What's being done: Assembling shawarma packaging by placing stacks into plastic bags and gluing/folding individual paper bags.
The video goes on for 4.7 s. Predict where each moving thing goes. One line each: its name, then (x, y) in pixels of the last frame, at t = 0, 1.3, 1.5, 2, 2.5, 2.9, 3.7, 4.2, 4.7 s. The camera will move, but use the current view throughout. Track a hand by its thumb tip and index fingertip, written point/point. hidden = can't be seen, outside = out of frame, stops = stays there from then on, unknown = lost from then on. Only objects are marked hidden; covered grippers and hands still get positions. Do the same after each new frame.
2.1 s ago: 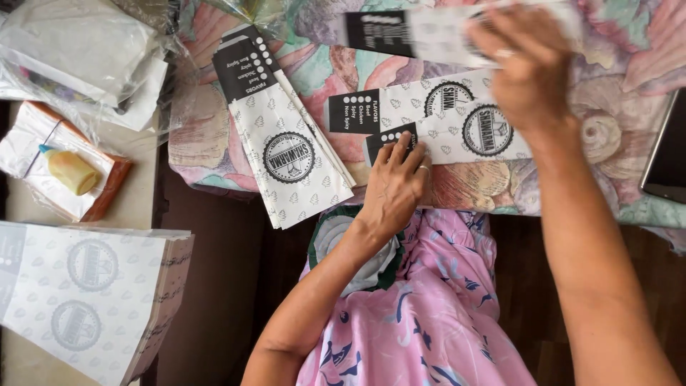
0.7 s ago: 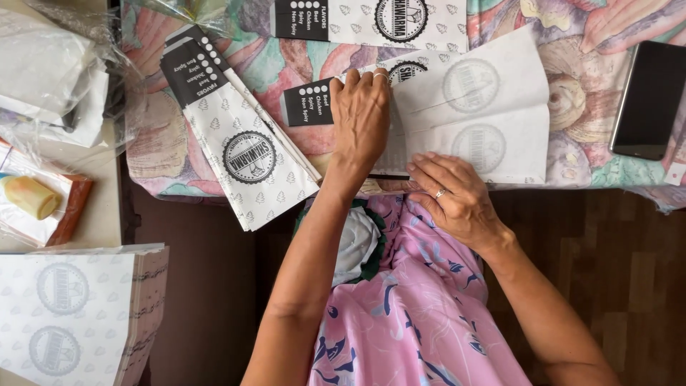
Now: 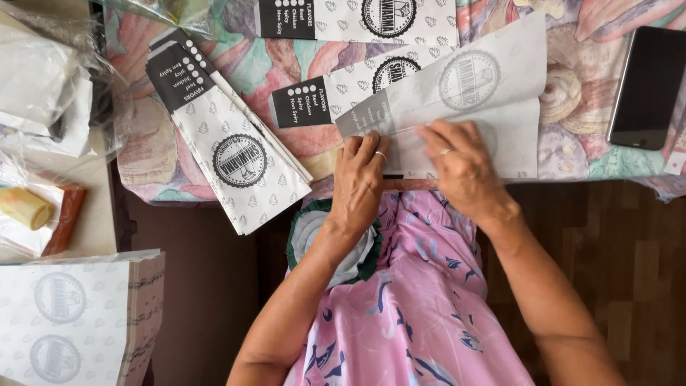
left hand: (406, 183)/(388, 146) (378, 154)/(403, 115) (376, 154)/(393, 115) (371, 149)/(368, 137) (403, 153)/(360, 128) (402, 156)/(355, 126) (403, 156)/(354, 126) (403, 155)/(353, 125) (402, 153)/(368, 120)
right hand: (426, 151)/(419, 134) (428, 125)/(421, 108) (447, 114)/(443, 97) (413, 109)/(445, 94) (422, 99)/(450, 96) (395, 148)/(388, 141) (486, 140)/(477, 106) (427, 156)/(417, 112) (403, 150)/(392, 117)

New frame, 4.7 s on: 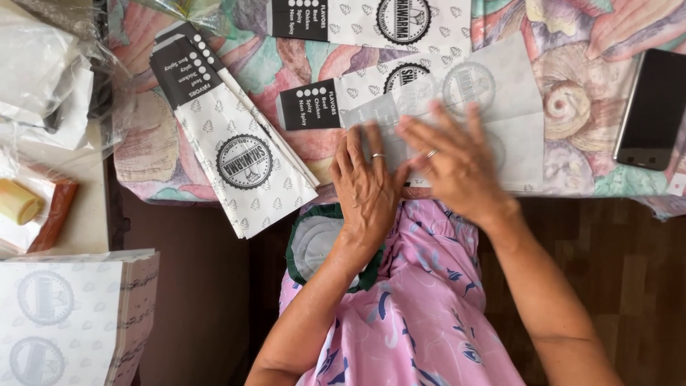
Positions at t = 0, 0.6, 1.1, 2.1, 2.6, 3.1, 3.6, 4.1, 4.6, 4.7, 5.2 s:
white shawarma paper bag with black end: (443, 127) (447, 127) (447, 126) (454, 159) stops
left hand: (411, 157)/(378, 122) (409, 184)/(412, 156) (408, 200)/(421, 175) (380, 186)/(386, 175) (373, 184)/(385, 173) (374, 186)/(386, 173) (375, 186)/(386, 172) (378, 187)/(386, 173) (374, 186)/(389, 172) (375, 187)/(390, 172) (382, 190)/(402, 174)
right hand: (415, 154)/(404, 119) (440, 104)/(433, 70) (428, 103)/(434, 83) (433, 186)/(428, 177) (491, 184)/(493, 184) (501, 182)/(499, 182) (508, 182)/(506, 182) (514, 180)/(511, 181) (518, 181)/(522, 174) (519, 182)/(525, 173) (527, 182)/(527, 175)

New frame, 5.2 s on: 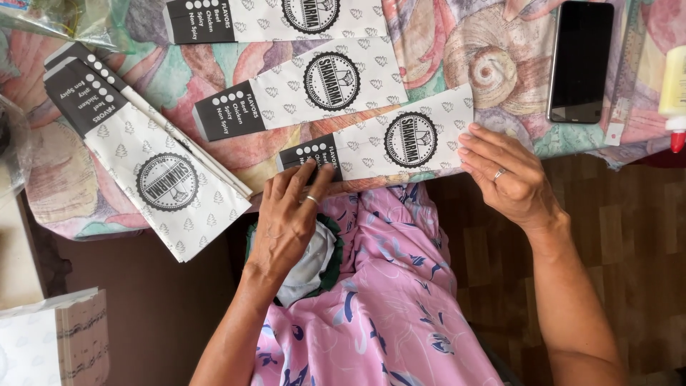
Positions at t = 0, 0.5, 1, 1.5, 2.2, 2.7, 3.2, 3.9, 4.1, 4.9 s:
left hand: (315, 190)/(331, 172) (337, 202)/(342, 175) (332, 202)/(342, 177) (386, 146)/(385, 144) (306, 170)/(296, 154) (338, 174)/(301, 143) (336, 178)/(315, 141) (337, 178)/(314, 140) (337, 177)/(315, 140) (334, 178)/(302, 140)
right hand: (458, 160)/(458, 153) (380, 180)/(373, 169) (390, 160)/(391, 118) (386, 169)/(391, 107) (386, 167)/(393, 108) (388, 167)/(394, 109) (351, 211)/(343, 137) (452, 116)/(477, 60) (399, 177)/(421, 99) (409, 187)/(410, 141)

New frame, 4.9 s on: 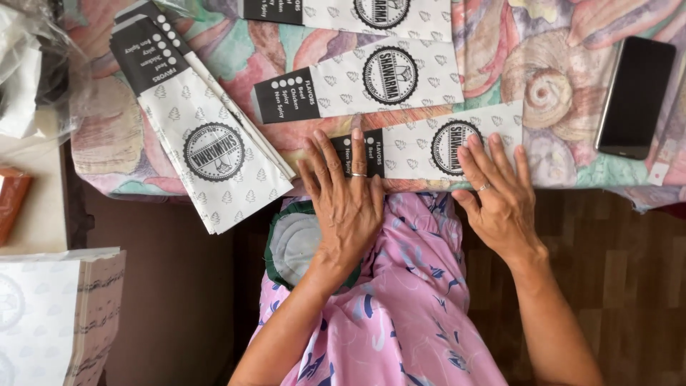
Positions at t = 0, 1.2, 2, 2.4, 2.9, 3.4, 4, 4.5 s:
white shawarma paper bag with black end: (429, 148) outside outside stops
white shawarma paper bag with black end: (361, 83) (361, 83) (376, 97) (389, 103) (424, 131) (427, 107) stops
left hand: (377, 173)/(355, 130) (346, 151)/(344, 127) (341, 131)/(346, 108) (340, 133)/(345, 141) (401, 139)/(387, 140) (392, 76)/(370, 78) (395, 150)/(387, 124) (396, 157)/(378, 120)
right hand: (451, 193)/(460, 147) outside (438, 122)/(437, 99) (455, 113)/(459, 110) (418, 179)/(416, 161) (395, 192)/(400, 159) (394, 193)/(398, 158) (397, 157)/(398, 122)

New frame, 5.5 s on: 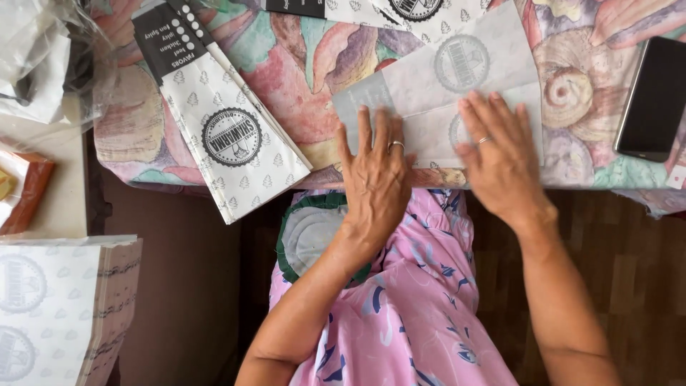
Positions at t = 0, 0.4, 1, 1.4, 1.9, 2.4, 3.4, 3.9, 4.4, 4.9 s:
white shawarma paper bag with black end: (441, 107) (439, 106) (438, 107) (438, 108) (438, 104) (439, 108) (445, 110) (448, 117) (453, 133) (447, 133)
left hand: (406, 154)/(394, 121) (395, 157)/(389, 122) (370, 163)/(381, 123) (409, 163)/(394, 133) (416, 163)/(402, 127) (391, 94)/(377, 75) (422, 75)/(417, 75) (438, 131)/(439, 129) (420, 163)/(430, 158) (400, 166)/(405, 163)
right hand: (467, 138)/(472, 100) (455, 147)/(460, 104) (454, 147)/(460, 104) (428, 148)/(437, 109) (511, 126)/(505, 81) (402, 173)/(407, 133) (387, 164)/(401, 124) (413, 165)/(415, 153) (454, 158)/(450, 157) (451, 162)/(447, 157)

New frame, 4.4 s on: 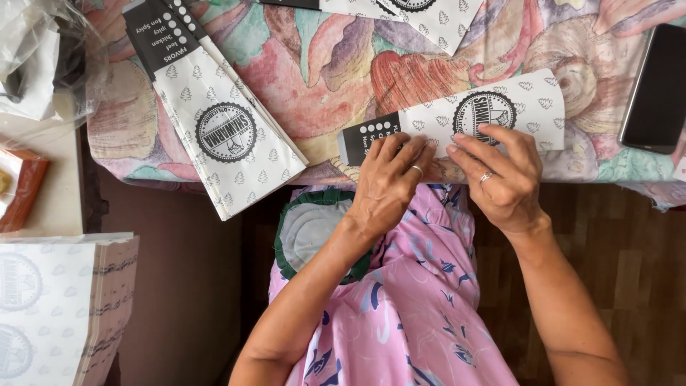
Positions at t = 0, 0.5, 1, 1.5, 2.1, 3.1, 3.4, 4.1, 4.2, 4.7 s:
left hand: (419, 156)/(430, 150) (399, 158)/(405, 155) (397, 161)/(406, 152) (394, 161)/(405, 152) (395, 164)/(401, 150) (395, 175)/(404, 151) (394, 171)/(402, 149) (393, 154)/(353, 124) (396, 154)/(387, 119) (410, 138)/(419, 99)
right hand: (455, 150)/(450, 148) (452, 155)/(448, 149) (483, 146)/(479, 151) (488, 146)/(484, 151) (485, 146)/(481, 154) (486, 145)/(480, 152) (474, 148)/(478, 144) (458, 157)/(490, 78) stops

